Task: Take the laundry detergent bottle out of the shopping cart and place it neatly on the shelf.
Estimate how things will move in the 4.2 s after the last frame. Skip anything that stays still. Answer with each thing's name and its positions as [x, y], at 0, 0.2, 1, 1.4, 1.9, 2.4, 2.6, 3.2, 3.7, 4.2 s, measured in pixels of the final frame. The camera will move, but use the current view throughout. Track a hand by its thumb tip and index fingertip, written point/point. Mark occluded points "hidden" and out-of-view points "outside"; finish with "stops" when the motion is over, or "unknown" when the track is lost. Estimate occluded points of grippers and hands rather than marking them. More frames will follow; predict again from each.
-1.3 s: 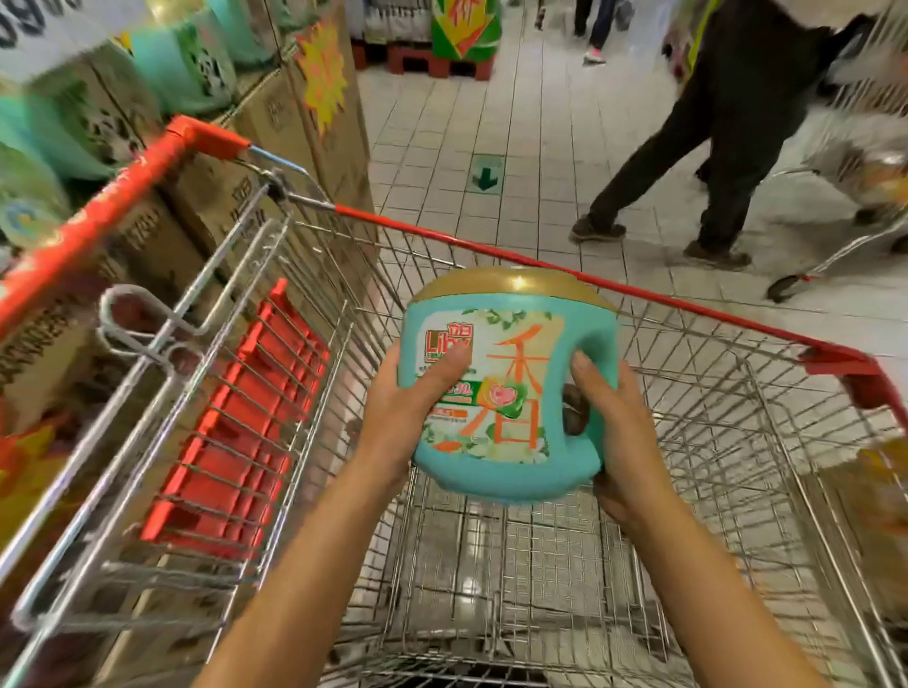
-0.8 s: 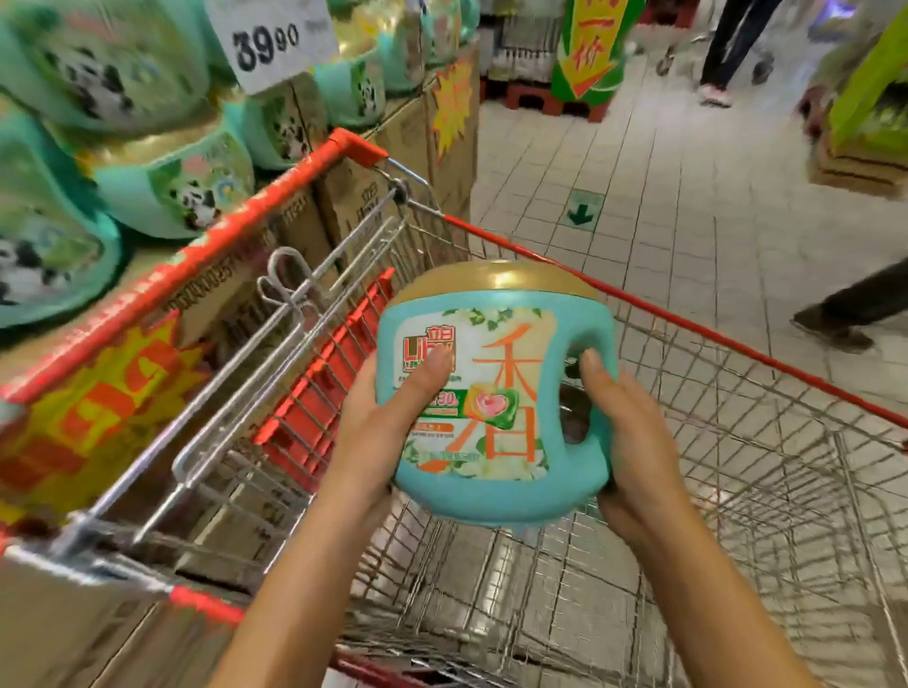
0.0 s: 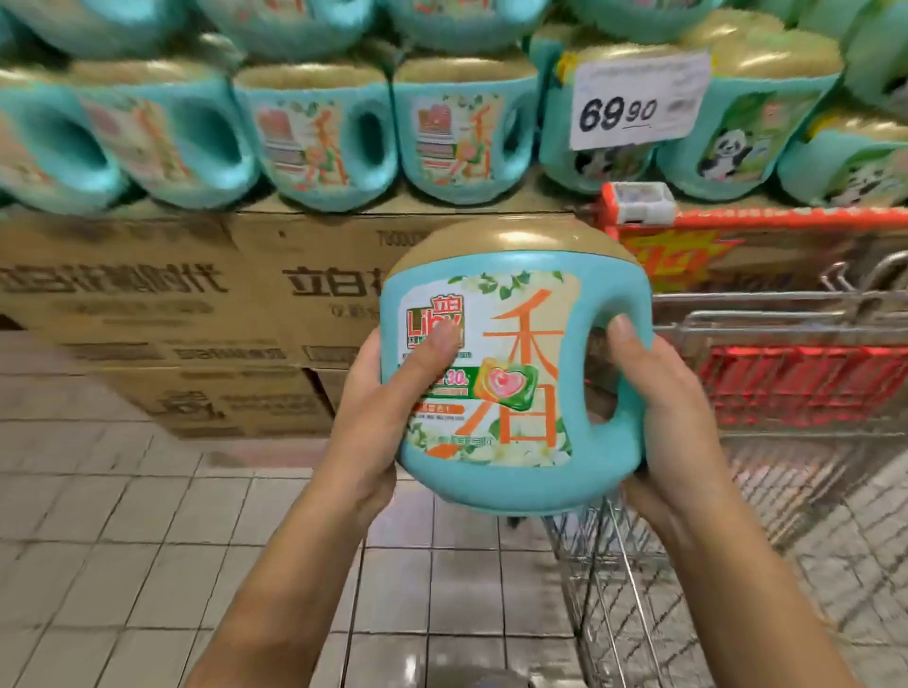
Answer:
teal laundry detergent bottle with gold lid: [516, 366] [297, 383] outside outside outside outside outside outside stops
left hand: [458, 343]/[453, 323] [204, 374]/[243, 350] outside outside outside outside outside outside outside outside
right hand: [614, 325]/[579, 326] [372, 330]/[369, 333] outside outside outside outside outside outside outside outside

